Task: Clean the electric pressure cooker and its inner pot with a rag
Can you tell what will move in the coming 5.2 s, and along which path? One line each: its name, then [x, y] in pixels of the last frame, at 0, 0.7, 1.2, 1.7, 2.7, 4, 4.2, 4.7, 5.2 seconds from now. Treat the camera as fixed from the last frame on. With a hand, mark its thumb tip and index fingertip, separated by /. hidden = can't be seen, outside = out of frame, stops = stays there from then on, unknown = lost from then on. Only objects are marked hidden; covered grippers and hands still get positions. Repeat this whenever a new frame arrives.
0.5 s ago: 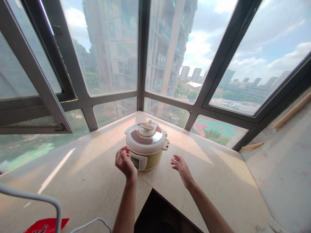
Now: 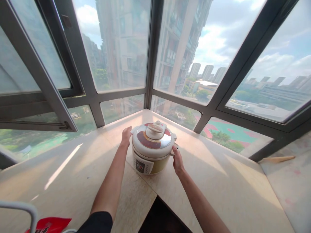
cream and gold pressure cooker body: [152, 156] [154, 161] [177, 176] [207, 191] [203, 189] [206, 188] stops
white and maroon cooker lid: [153, 138] [156, 142] [181, 156] [214, 172] [215, 169] [221, 171] [221, 171] [216, 172] [215, 171]
left hand: [133, 126]/[131, 129] [137, 133]/[136, 136] [158, 144]/[157, 146] [186, 153]/[184, 155] [184, 152]/[180, 157] [186, 153]/[182, 150] [186, 153]/[183, 153] [184, 153]/[182, 152] [183, 153]/[180, 150]
right hand: [174, 145]/[170, 143] [179, 149]/[176, 152] [210, 164]/[205, 164] [254, 190]/[244, 189] [258, 191]/[244, 185] [257, 173]/[250, 162] [229, 164]/[223, 152] [211, 153]/[214, 151] [206, 154]/[214, 150]

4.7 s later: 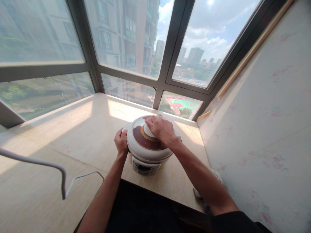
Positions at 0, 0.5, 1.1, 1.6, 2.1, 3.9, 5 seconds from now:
cream and gold pressure cooker body: [149, 156] [149, 156] [149, 156] [149, 156] [149, 156] [148, 146] [133, 145]
white and maroon cooker lid: [151, 137] [151, 136] [161, 116] [189, 107] [186, 125] [188, 131] [188, 131]
black-lined inner pot: hidden hidden [151, 138] [151, 138] [151, 138] [151, 138] [134, 132]
left hand: [126, 130]/[127, 129] [125, 129]/[126, 128] [126, 130]/[125, 128] [125, 129]/[124, 128] [125, 130]/[122, 129] [125, 130]/[123, 128] [110, 124]/[111, 127]
right hand: [146, 121]/[152, 120] [142, 124]/[153, 119] [160, 102]/[165, 108] [195, 97]/[194, 105] [189, 116]/[194, 119] [183, 132]/[183, 132] [156, 147]/[158, 137]

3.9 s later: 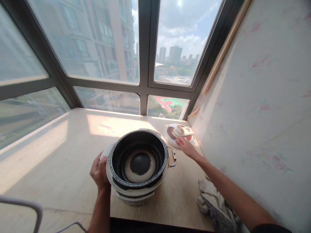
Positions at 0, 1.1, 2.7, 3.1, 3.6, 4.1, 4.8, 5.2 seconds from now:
cream and gold pressure cooker body: [138, 168] [117, 173] [117, 169] stops
black-lined inner pot: [139, 159] [116, 158] [149, 135] [200, 159] [187, 172] [185, 173] stops
left hand: [105, 156]/[103, 153] [83, 154]/[86, 157] unknown
right hand: [175, 139]/[175, 138] [145, 172]/[147, 155] [180, 150]/[178, 130] [230, 176]/[232, 156] [211, 186]/[211, 167] [208, 187]/[209, 168] [203, 184]/[205, 169] [206, 184]/[207, 171]

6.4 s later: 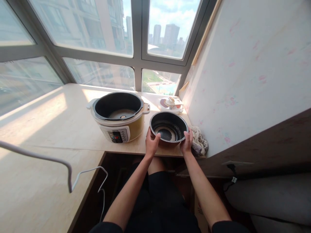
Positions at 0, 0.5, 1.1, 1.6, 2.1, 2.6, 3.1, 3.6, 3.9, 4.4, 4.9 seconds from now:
grey rag: [198, 142] [198, 142] [198, 142] [198, 142] [198, 142] [197, 146] [196, 149] [205, 129] [183, 120] [156, 131] [166, 116]
left hand: [159, 133]/[153, 124] [158, 133]/[152, 125] [157, 134]/[151, 125] [157, 134]/[151, 125] [157, 133]/[151, 126] [157, 133]/[150, 127] [156, 133]/[150, 127] [154, 127]/[148, 121] [150, 127]/[153, 122] [143, 127]/[154, 124] [155, 128]/[152, 121]
right hand: [185, 132]/[186, 126] [185, 132]/[185, 127] [186, 132]/[185, 128] [187, 132]/[185, 127] [185, 131]/[184, 126] [187, 135]/[190, 128] [187, 142]/[186, 138] [204, 124]/[206, 122] [181, 114]/[181, 111] [152, 124]/[149, 121] [161, 116]/[159, 111]

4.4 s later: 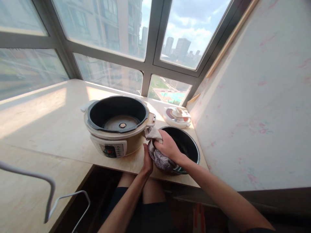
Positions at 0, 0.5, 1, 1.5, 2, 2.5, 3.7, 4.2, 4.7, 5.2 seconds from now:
grey rag: [159, 151] [172, 131] [193, 151] [180, 169] [170, 151] [176, 157] [172, 152] [180, 145] [181, 160] [166, 147]
left hand: [145, 142]/[158, 138] [158, 145]/[155, 135] [158, 144]/[156, 136] [156, 143]/[158, 139] [156, 143]/[159, 137] [156, 143]/[160, 138] [158, 143]/[156, 132] stops
right hand: [156, 140]/[153, 135] [167, 130]/[165, 123] [188, 141]/[185, 139] [168, 157]/[164, 154] [164, 143]/[161, 139] [174, 159]/[168, 148] [159, 146]/[157, 146] [171, 145]/[168, 146] [176, 162]/[169, 159] [159, 138]/[158, 136]

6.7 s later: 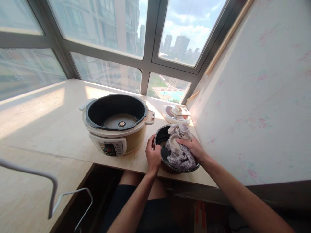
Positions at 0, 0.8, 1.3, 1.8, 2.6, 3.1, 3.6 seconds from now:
black-lined inner pot: [176, 149] [179, 149] [181, 149] [182, 153] [181, 153] [178, 152] [178, 152]
grey rag: [180, 148] [223, 185] [203, 180] [209, 153] [211, 157] [207, 164] [205, 166]
left hand: [158, 146]/[156, 135] [192, 178]/[192, 169] [188, 166]/[187, 171] [178, 155]/[182, 156] [164, 141]/[166, 145] [185, 148]/[181, 146] [178, 143]/[176, 152]
right hand: [177, 140]/[176, 135] [232, 175]/[229, 169] [198, 183]/[205, 172] [207, 149]/[210, 136] [205, 149]/[193, 131] [201, 151]/[195, 134] [199, 154]/[194, 136]

